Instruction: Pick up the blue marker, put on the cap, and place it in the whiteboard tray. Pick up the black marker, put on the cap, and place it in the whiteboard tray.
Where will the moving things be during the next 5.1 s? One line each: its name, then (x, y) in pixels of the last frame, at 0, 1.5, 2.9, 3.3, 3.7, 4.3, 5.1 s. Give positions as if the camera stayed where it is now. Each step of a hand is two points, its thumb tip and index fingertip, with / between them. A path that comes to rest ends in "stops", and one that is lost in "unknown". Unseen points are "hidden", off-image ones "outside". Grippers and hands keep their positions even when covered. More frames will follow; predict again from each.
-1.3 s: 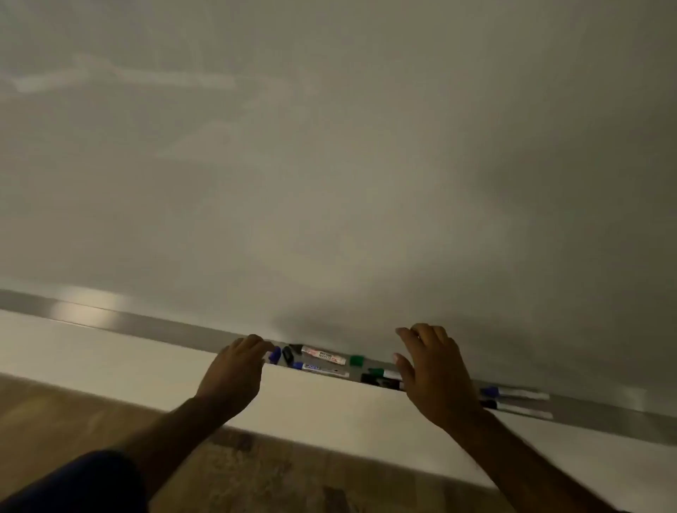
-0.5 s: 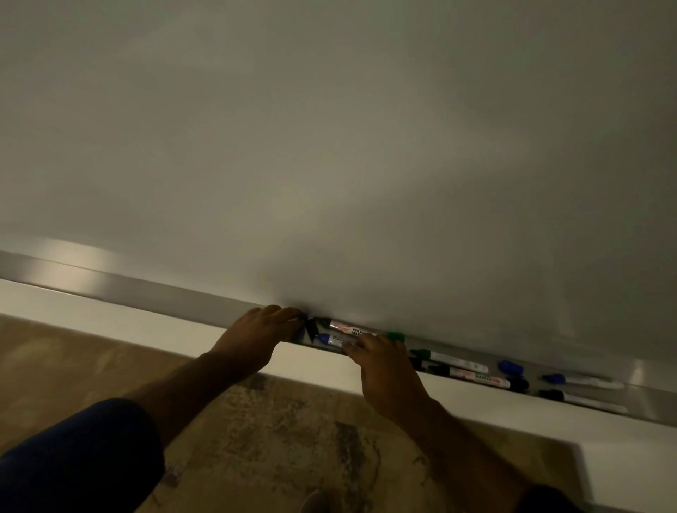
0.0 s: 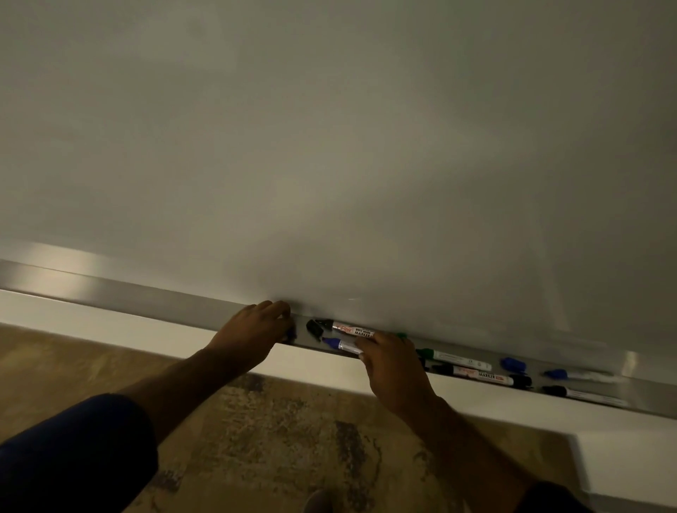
blue whiteboard marker: (351, 347) (370, 327) (343, 349) (352, 352) stops
blue marker cap: (289, 331) (326, 324) (318, 345) stops
black marker with red-printed label: (348, 329) (348, 329) (348, 329) (352, 328) (356, 330) (376, 317) (440, 355)
black marker cap: (314, 328) (314, 328) (314, 328) (318, 328) (314, 323) (299, 300) (368, 331)
left hand: (284, 334)/(292, 327) (317, 332)/(332, 314) (303, 345)/(319, 335) (312, 324)/(319, 320) (313, 323)/(314, 325) (290, 304)/(303, 293) (352, 337)/(375, 325)
right hand: (363, 351)/(354, 335) (381, 335)/(368, 313) (360, 354)/(347, 343) (371, 334)/(364, 333) (372, 330)/(371, 333) (403, 332)/(395, 311) (488, 361)/(460, 327)

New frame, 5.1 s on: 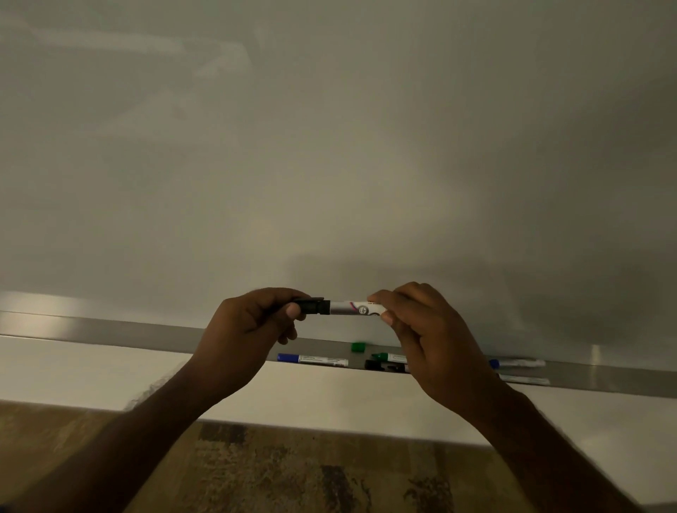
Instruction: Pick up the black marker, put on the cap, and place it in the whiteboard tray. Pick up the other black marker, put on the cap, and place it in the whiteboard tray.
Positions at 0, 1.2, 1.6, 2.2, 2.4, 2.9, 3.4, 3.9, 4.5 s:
black marker with red-printed label: (351, 308) (349, 304) (321, 336) (314, 348) (312, 348) (330, 354) stops
black marker cap: (309, 306) (314, 303) (294, 332) (290, 349) stops
black marker with red-printed label: (399, 367) (399, 367) (399, 367) (399, 367) (399, 367) (399, 367) (399, 367) (443, 355) (563, 282)
black marker cap: (372, 365) (372, 365) (372, 365) (372, 365) (372, 365) (372, 365) (372, 365) (377, 353) (414, 267)
left hand: (296, 306)/(311, 298) (303, 307)/(316, 295) (285, 332)/(293, 322) (271, 350)/(287, 342) (272, 347)/(287, 337) (329, 353)/(334, 345) (379, 372)/(377, 359) (377, 351)/(383, 345) (414, 266)/(430, 258)
right hand: (386, 313)/(370, 295) (367, 305)/(355, 296) (339, 341)/(331, 331) (336, 351)/(323, 347) (336, 350)/(324, 346) (413, 359)/(406, 348) (437, 376)/(426, 359) (440, 357)/(432, 348) (532, 287)/(511, 265)

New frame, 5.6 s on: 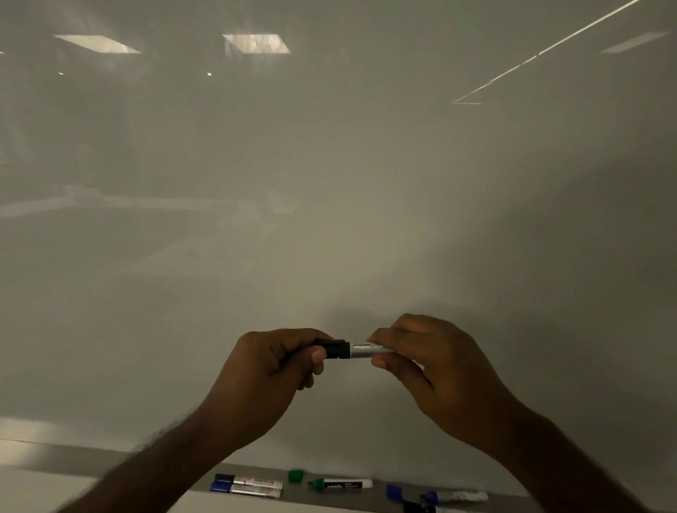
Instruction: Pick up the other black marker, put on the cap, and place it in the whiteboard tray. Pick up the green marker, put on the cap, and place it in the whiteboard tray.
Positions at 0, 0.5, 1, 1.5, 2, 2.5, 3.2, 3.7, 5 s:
black marker with red-printed label: (370, 350) (367, 353) (352, 427) (337, 465) (324, 494) stops
black marker cap: (333, 349) (333, 352) (322, 423) (311, 463) (297, 489) (291, 494) stops
green Camlin marker: (342, 483) (342, 483) (342, 483) (342, 483) (342, 483) (342, 483) (345, 485) (340, 454) (361, 284)
green marker cap: (295, 476) (295, 476) (295, 476) (295, 476) (295, 476) (295, 476) (295, 477) (300, 433) (308, 284)
left hand: (319, 348)/(342, 346) (322, 351)/(342, 346) (319, 426)/(328, 410) (305, 460)/(312, 451) (292, 481)/(299, 480) (286, 474)/(290, 473) (292, 475)/(291, 478) (301, 436)/(300, 429) (302, 286)/(315, 269)
right hand: (375, 353)/(365, 343) (369, 356)/(361, 347) (361, 434)/(356, 420) (346, 462)/(345, 465) (334, 486)/(332, 489) (335, 490)/(322, 484) (362, 490)/(358, 489) (346, 456)/(347, 455) (387, 290)/(366, 274)

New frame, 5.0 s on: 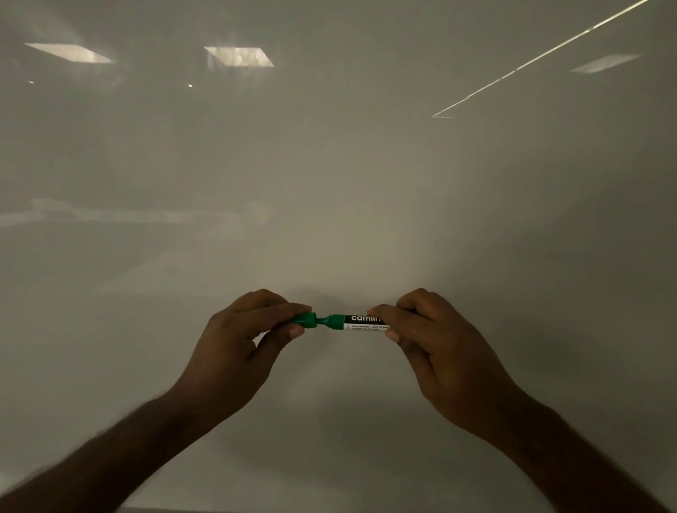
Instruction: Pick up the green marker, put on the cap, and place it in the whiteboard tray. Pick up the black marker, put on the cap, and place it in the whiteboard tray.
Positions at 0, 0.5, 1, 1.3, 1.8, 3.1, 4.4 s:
green Camlin marker: (365, 323) (364, 327) (359, 342) (349, 380) (327, 483) outside outside
green marker cap: (304, 319) (320, 327) (324, 342) (316, 379) (302, 477) outside outside
left hand: (298, 325)/(312, 305) (312, 326)/(328, 327) (315, 340)/(328, 334) (309, 387)/(318, 372) (295, 481)/(302, 468) outside/(281, 512) outside
right hand: (393, 328)/(369, 309) (381, 330)/(367, 314) (376, 341)/(361, 325) (367, 386)/(358, 372) (344, 492)/(333, 485) outside outside

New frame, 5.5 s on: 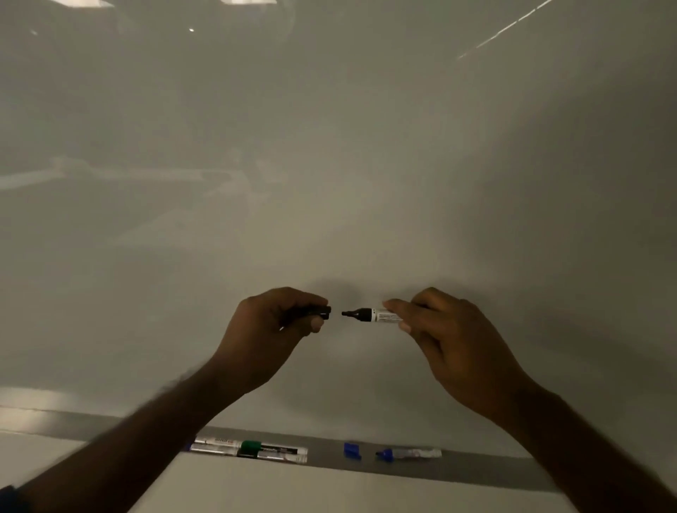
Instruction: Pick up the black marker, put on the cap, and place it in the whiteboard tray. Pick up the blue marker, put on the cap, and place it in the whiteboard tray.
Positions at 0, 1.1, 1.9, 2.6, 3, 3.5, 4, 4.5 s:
black marker with white barrel: (385, 315) (394, 318) (367, 417) (353, 465) stops
black marker cap: (316, 312) (360, 316) (339, 412) (328, 459) (316, 458) stops
blue whiteboard marker: (408, 454) (408, 454) (408, 454) (408, 454) (408, 454) (393, 451) (411, 456) (411, 411)
blue marker cap: (352, 451) (352, 451) (352, 451) (352, 451) (352, 451) (353, 446) (347, 451) (341, 406)
left hand: (316, 322)/(326, 303) (348, 318)/(366, 310) (341, 407)/(346, 403) (326, 457)/(325, 447) (306, 442)/(323, 425) (340, 445)/(348, 441) (349, 444)/(340, 444) (346, 412)/(342, 402)
right hand: (404, 324)/(386, 302) (406, 321)/(392, 308) (371, 414)/(366, 408) (360, 455)/(352, 449) (353, 456)/(343, 449) (401, 451)/(390, 446) (416, 453)/(410, 450) (415, 423)/(413, 412)

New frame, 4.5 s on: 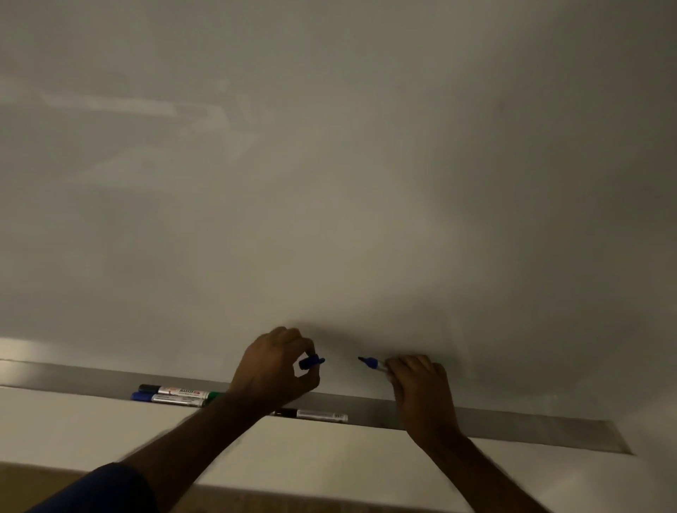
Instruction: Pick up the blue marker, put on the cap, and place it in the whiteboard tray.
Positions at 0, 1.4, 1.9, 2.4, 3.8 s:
blue whiteboard marker: (385, 368) (274, 201) (288, 209) (283, 233) (306, 394)
blue marker cap: (311, 362) (270, 231) (296, 239) (297, 254) (296, 405)
left hand: (316, 369)/(311, 359) (247, 228)/(269, 212) (268, 225)/(295, 227) (273, 240)/(294, 242) (276, 396)/(290, 394)
right hand: (389, 380)/(387, 369) (336, 235)/(322, 212) (336, 239)/(334, 232) (316, 254)/(319, 247) (326, 396)/(320, 395)

